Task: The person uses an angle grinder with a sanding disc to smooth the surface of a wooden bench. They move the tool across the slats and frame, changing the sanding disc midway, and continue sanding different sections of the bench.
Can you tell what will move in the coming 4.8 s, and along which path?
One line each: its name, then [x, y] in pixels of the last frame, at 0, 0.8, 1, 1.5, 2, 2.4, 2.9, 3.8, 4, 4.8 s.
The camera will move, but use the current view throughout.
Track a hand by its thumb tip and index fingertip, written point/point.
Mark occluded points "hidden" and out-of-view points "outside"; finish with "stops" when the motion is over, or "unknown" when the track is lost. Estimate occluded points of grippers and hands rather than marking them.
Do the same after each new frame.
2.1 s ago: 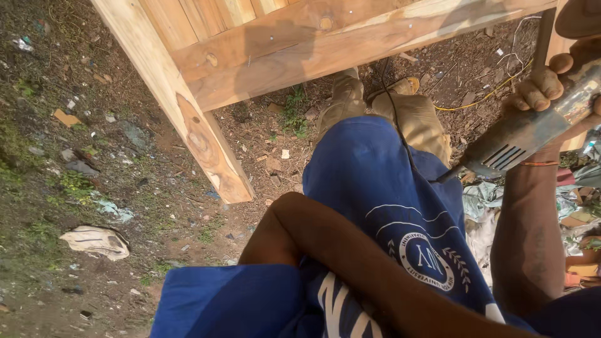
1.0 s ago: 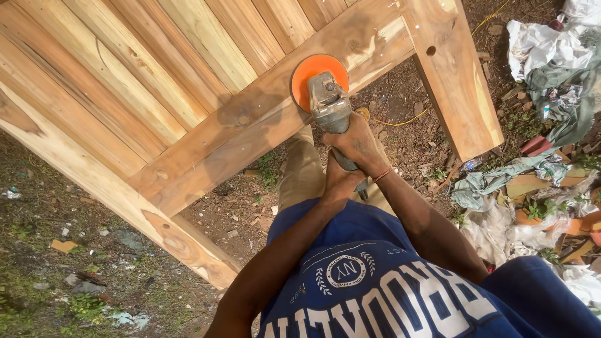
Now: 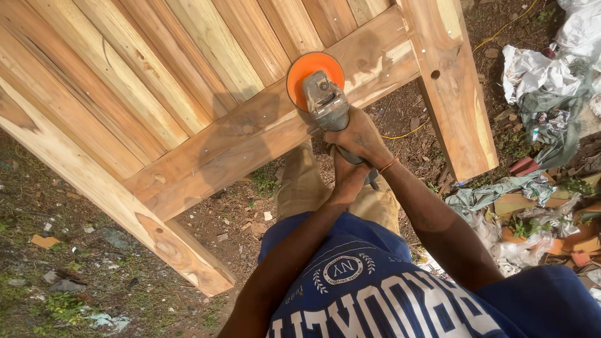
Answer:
angle grinder with orange sanding disc: [333, 116] [399, 126] [372, 138] [418, 100] [411, 101] [415, 106] [412, 117] [396, 121] [417, 92] [379, 97]
left hand: [378, 159]/[367, 142] [421, 178]/[408, 152] [415, 185]/[400, 160] [451, 149]/[441, 134] [449, 154]/[439, 141] [452, 157]/[441, 142] [455, 161]/[447, 144] [438, 162]/[430, 138] [442, 148]/[433, 129] [419, 143]/[408, 118]
right hand: [328, 136]/[335, 118] [387, 143]/[390, 137] [371, 159]/[375, 146] [411, 118]/[411, 112] [407, 129]/[407, 120] [409, 131]/[409, 121] [410, 132]/[413, 119] [393, 137]/[399, 120] [407, 114]/[410, 106] [374, 114]/[374, 99]

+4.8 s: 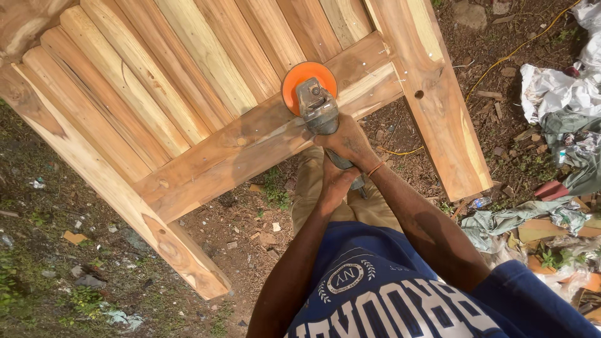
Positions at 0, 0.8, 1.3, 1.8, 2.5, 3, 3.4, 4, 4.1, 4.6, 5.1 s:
angle grinder with orange sanding disc: [324, 122] [328, 131] [335, 138] [354, 135] [352, 134] [369, 118] [374, 86] [379, 115] [376, 99] [346, 134] [328, 147]
left hand: [364, 164]/[354, 141] [369, 169]/[356, 143] [371, 181]/[358, 154] [373, 188]/[365, 156] [371, 189]/[361, 159] [382, 181]/[365, 149] [381, 152]/[371, 131] [388, 175]/[372, 148] [387, 156]/[373, 133] [379, 182]/[370, 163] [368, 191]/[361, 171]
right hand: [318, 138]/[322, 124] [323, 142]/[330, 123] [326, 156]/[334, 137] [339, 149]/[349, 141] [338, 147]/[344, 142] [354, 133]/[362, 130] [356, 101]/[361, 99] [359, 124]/[363, 122] [359, 107]/[362, 104] [335, 148]/[342, 139] [325, 166]/[332, 153]

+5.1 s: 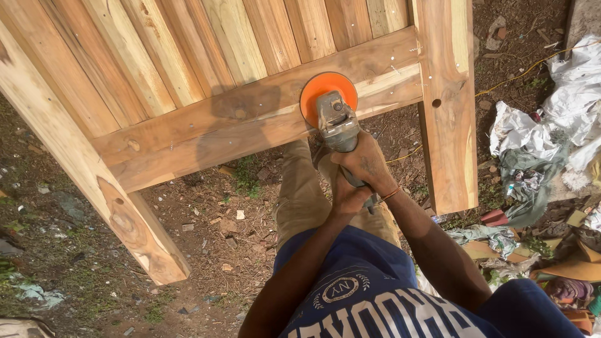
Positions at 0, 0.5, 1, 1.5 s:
angle grinder with orange sanding disc: [342, 137] [383, 118] [253, 137] [176, 150]
left hand: [376, 191]/[371, 168] [395, 176]/[378, 151] [286, 181]/[281, 169] [223, 179]/[218, 166]
right hand: [337, 157]/[345, 144] [368, 132]/[371, 126] [245, 153]/[252, 145] [164, 168]/[175, 155]

